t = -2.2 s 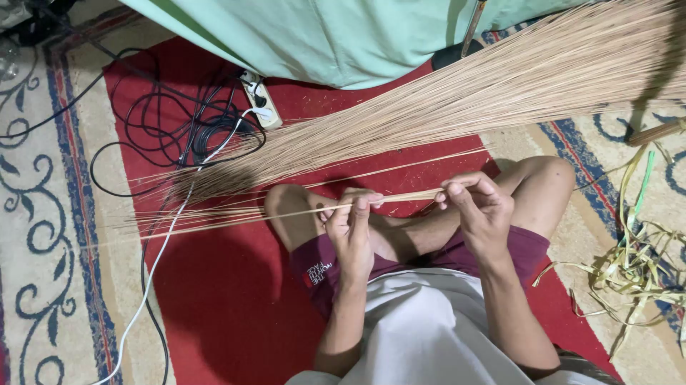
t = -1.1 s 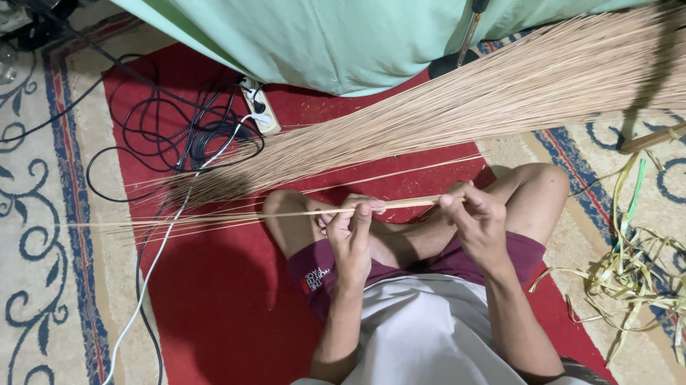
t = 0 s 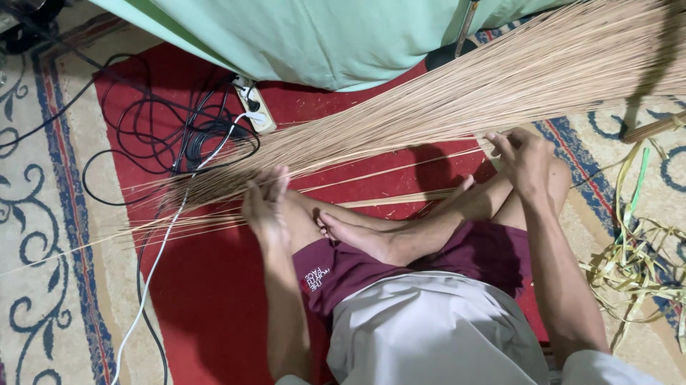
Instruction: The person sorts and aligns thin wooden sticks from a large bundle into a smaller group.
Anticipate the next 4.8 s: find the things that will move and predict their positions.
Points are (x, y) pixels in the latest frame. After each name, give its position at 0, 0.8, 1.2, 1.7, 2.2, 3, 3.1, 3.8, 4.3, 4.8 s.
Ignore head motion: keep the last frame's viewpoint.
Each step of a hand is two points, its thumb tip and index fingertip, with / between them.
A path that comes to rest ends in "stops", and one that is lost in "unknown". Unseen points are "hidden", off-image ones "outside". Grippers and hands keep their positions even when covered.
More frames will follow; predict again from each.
thin wooden stick: (284, 182) (303, 196) (312, 190) hidden hidden hidden hidden hidden hidden hidden
thin wooden stick: hidden hidden hidden hidden hidden (390, 135) (389, 134) (385, 153) (380, 158) (372, 181)
small bunch of thin wooden sticks: (338, 182) (338, 182) (324, 182) (334, 183) (323, 184) stops
left hand: (250, 185)/(268, 176) (258, 199)/(252, 205) (305, 173)/(307, 168) (331, 190)/(331, 183) (346, 172)/(335, 168) (297, 146)/(309, 145) (278, 149)/(294, 146) (323, 172)/(345, 168) (301, 180)/(320, 174) (263, 203)/(282, 194)
right hand: (486, 134)/(495, 147) (479, 149)/(487, 147) (436, 165)/(436, 152) (445, 160)/(447, 156) (437, 122)/(441, 136) (460, 105)/(466, 113) (474, 101)/(479, 109) (419, 125)/(414, 136) (382, 152)/(375, 157) (338, 169)/(331, 162)

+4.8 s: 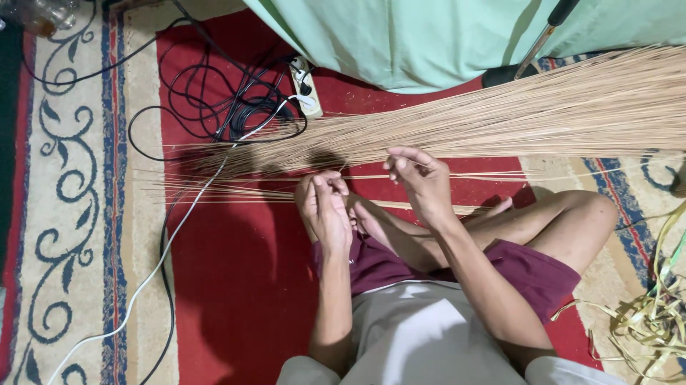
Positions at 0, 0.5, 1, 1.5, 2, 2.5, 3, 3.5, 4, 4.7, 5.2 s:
thin wooden stick: (429, 176) (437, 195) (433, 162) (450, 172) (460, 171) (454, 173) (446, 169) (427, 170) (423, 178) (411, 187) (372, 185)
left hand: (316, 177)/(335, 173) (311, 183)/(330, 182) (280, 190)/(302, 182) (320, 190)/(341, 187) (336, 190)/(357, 186) (349, 185)/(366, 181) (338, 184)/(359, 180) (362, 178)/(383, 179) (362, 182)/(383, 185) (368, 187)/(386, 187) (379, 187)/(387, 190)
right hand: (397, 159)/(391, 151) (351, 191)/(349, 176) (376, 169)/(365, 170) (388, 172)/(374, 174) (389, 174)/(374, 175) (392, 181)/(377, 169) (416, 166)/(405, 159) (408, 166)/(400, 163) (415, 180)/(405, 176) (431, 185)/(421, 182) (471, 169)/(459, 171)

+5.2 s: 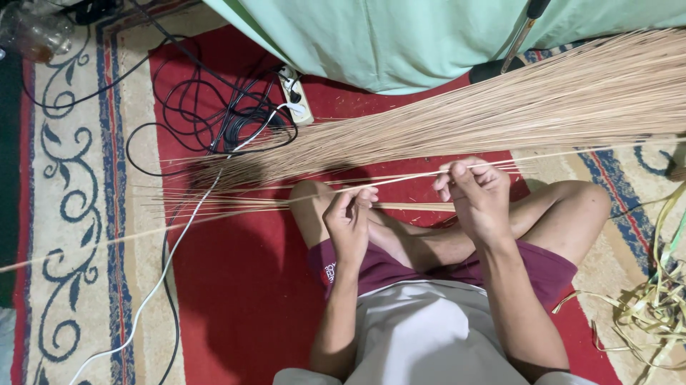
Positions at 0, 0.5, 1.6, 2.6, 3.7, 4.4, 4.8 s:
thin wooden stick: (359, 187) (355, 189) (354, 196) (342, 197) (307, 189) (288, 193) (294, 195)
left hand: (367, 189)/(375, 192) (333, 193)/(360, 184) (361, 188)/(382, 190) (368, 187)/(390, 189) (366, 184)/(390, 186) (359, 190)/(382, 196) (362, 192)/(383, 196)
right hand: (456, 165)/(445, 168) (451, 162)/(442, 167) (446, 176)/(438, 165) (452, 178)/(453, 153) (463, 183)/(452, 166) (458, 200)/(454, 179) (447, 203)/(442, 204)

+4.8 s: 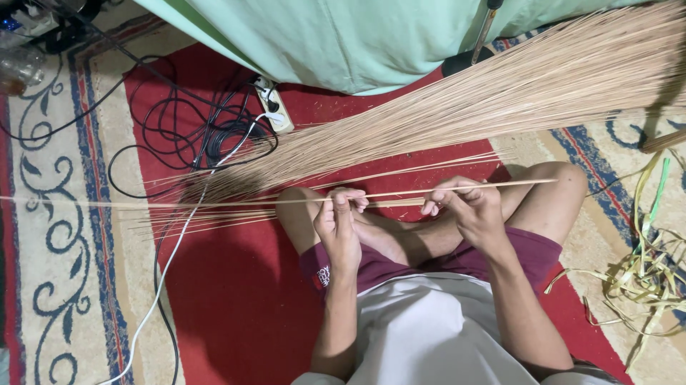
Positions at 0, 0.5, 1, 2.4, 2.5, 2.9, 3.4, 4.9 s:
thin wooden stick: (273, 203) (267, 209) (251, 209) (241, 217) (239, 220) (242, 219) (242, 214) (241, 225)
right hand: (426, 196)/(421, 197) (463, 187)/(454, 157) (428, 195)/(419, 194) (443, 185)/(428, 199) (450, 186)/(435, 200) (461, 189)/(453, 159) (453, 185)/(446, 193) (458, 172)/(449, 181)

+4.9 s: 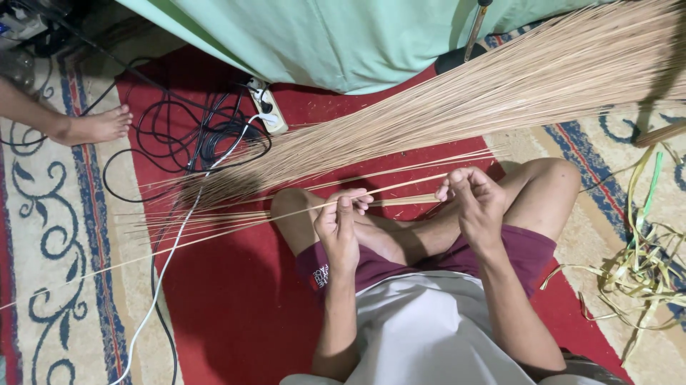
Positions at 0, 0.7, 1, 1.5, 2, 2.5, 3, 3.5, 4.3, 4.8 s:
thin wooden stick: (236, 230) (267, 228) (261, 226) (251, 232) (256, 230) (251, 227) (259, 220) stops
left hand: (344, 195)/(364, 191) (346, 194)/(364, 188) (344, 193)/(362, 185) (358, 195)/(376, 192) (346, 196)/(364, 190) (358, 198)/(374, 195) (352, 197)/(370, 194) (362, 197)/(378, 195) (361, 191)/(375, 193) (353, 191)/(368, 193)
right hand: (453, 171)/(444, 181) (440, 203)/(436, 211) (446, 200)/(444, 216) (427, 174)/(421, 184) (419, 206)/(418, 186) (421, 186)/(414, 188) (444, 200)/(447, 163) (447, 183)/(445, 187) (426, 196)/(419, 206) (418, 215)/(419, 179)

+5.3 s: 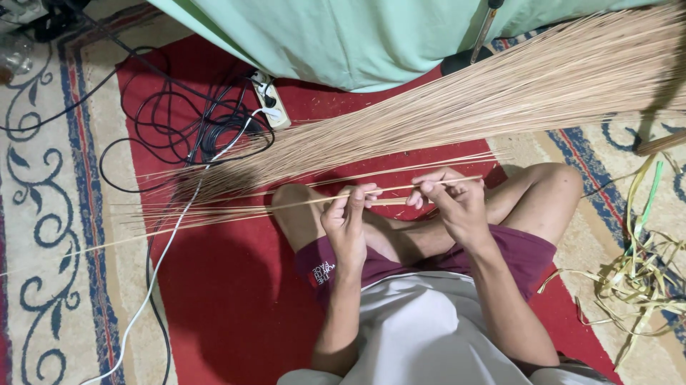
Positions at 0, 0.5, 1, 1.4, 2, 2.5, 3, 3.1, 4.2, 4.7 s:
thin wooden stick: (252, 213) (259, 206) (255, 208) (255, 202) (276, 182) (312, 188) hidden hidden hidden hidden
left hand: (361, 188)/(376, 187) (354, 188)/(372, 188) (355, 189)/(373, 188) (400, 189)/(400, 187) (256, 177)/(263, 176) (261, 184)/(258, 191) (348, 187)/(347, 176) (348, 188)/(346, 179) (312, 143)/(325, 144) (320, 157)/(337, 152)
right hand: (414, 185)/(407, 183) (419, 190)/(417, 193) (441, 187)/(428, 185) (434, 184)/(426, 199) (503, 143)/(505, 151) (500, 152)/(511, 152) (452, 165)/(453, 160) (451, 167)/(454, 164) (472, 118)/(473, 124) (470, 102)/(466, 110)

